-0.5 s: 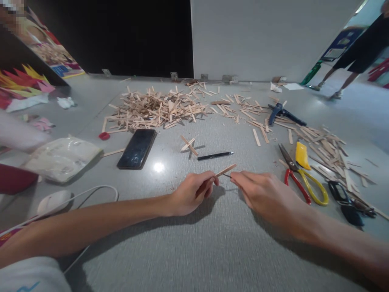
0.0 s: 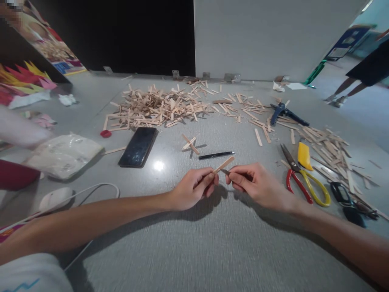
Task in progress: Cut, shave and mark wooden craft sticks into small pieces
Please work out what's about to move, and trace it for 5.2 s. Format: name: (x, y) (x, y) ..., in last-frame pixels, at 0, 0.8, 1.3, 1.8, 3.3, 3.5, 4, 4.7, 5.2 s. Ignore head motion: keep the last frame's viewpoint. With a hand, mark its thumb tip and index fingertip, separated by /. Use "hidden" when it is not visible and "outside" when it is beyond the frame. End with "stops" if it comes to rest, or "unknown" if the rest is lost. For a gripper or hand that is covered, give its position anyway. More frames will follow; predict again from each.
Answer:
wooden craft stick: (221, 167) (220, 167) (220, 169) (219, 167) (221, 166) (222, 169) (223, 172) (222, 173) (224, 175)
yellow craft knife: (232, 175) (230, 175) (236, 187) (245, 201) (230, 171) (232, 173) (233, 175) hidden hidden
left hand: (220, 173)/(214, 188) (221, 175)/(215, 189) (221, 177)/(216, 190) (222, 174)/(217, 188) (220, 172)/(216, 185) (219, 174)/(217, 186) (220, 179)/(220, 190) (219, 178)/(218, 191) (217, 184)/(216, 194)
right hand: (224, 175)/(229, 189) (223, 175)/(228, 189) (235, 176)/(225, 180) (223, 174)/(228, 187) (233, 174)/(234, 186) (238, 178)/(234, 187) (237, 178)/(238, 191) (250, 183)/(236, 189) (233, 179)/(240, 194)

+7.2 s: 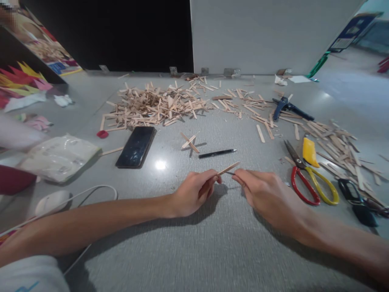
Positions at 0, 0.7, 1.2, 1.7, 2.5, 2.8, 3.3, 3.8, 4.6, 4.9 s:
wooden craft stick: (224, 170) (224, 167) (225, 177) (224, 168) (226, 177) (227, 181) (224, 173) (226, 176) (226, 173) (223, 166)
yellow craft knife: (233, 174) (231, 173) (233, 175) (234, 176) (283, 200) (286, 216) (240, 185) (238, 181) (235, 179) (232, 174)
left hand: (218, 181)/(219, 189) (219, 175)/(218, 189) (213, 188)/(218, 195) (219, 173)/(217, 189) (213, 186)/(221, 192) (215, 189)/(222, 195) (217, 183)/(221, 191) (219, 182)/(216, 199) (221, 180)/(214, 196) (221, 172)/(214, 190)
right hand: (242, 180)/(234, 188) (236, 175)/(231, 185) (255, 188)/(238, 186) (230, 173)/(235, 190) (262, 192)/(240, 182) (267, 201)/(241, 187) (265, 198)/(238, 188) (251, 188)/(238, 191) (240, 183)/(238, 196) (230, 174)/(232, 190)

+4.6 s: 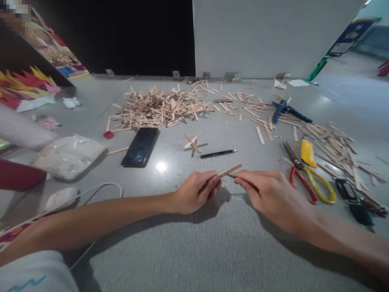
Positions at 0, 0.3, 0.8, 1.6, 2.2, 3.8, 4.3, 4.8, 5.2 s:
wooden craft stick: (226, 172) (224, 165) (224, 169) (224, 169) (231, 165) (232, 175) (232, 174) (234, 175) (236, 174)
yellow craft knife: (235, 178) (232, 173) hidden hidden (246, 204) stops
scissors with red and yellow handles: (304, 170) (304, 170) (304, 170) (304, 170) (303, 166) hidden hidden (289, 238) (290, 238)
left hand: (221, 178)/(215, 193) (222, 171)/(215, 188) (227, 176)/(220, 190) (226, 176)/(219, 189) (222, 167)/(220, 179) (220, 175)/(220, 194) (218, 173)/(218, 191) (221, 175)/(220, 195) (222, 178)/(218, 203)
right hand: (240, 181)/(238, 194) (230, 173)/(232, 188) (248, 177)/(236, 181) (255, 180)/(241, 185) (299, 177)/(287, 180) unknown

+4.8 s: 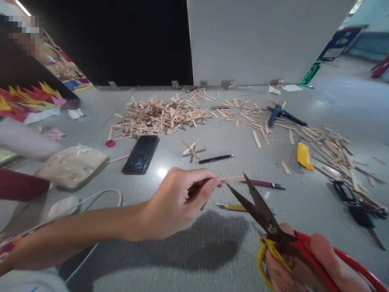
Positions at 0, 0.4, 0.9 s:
left hand: (216, 180)/(216, 200) (217, 183)/(215, 207) (216, 187)/(213, 212)
right hand: (313, 231)/(287, 276) (306, 223)/(283, 278) (287, 223)/(282, 266)

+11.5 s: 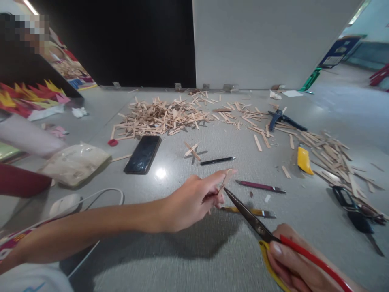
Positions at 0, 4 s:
wooden craft stick: (223, 183) (215, 175)
left hand: (221, 198)/(237, 176) (224, 177)/(216, 182)

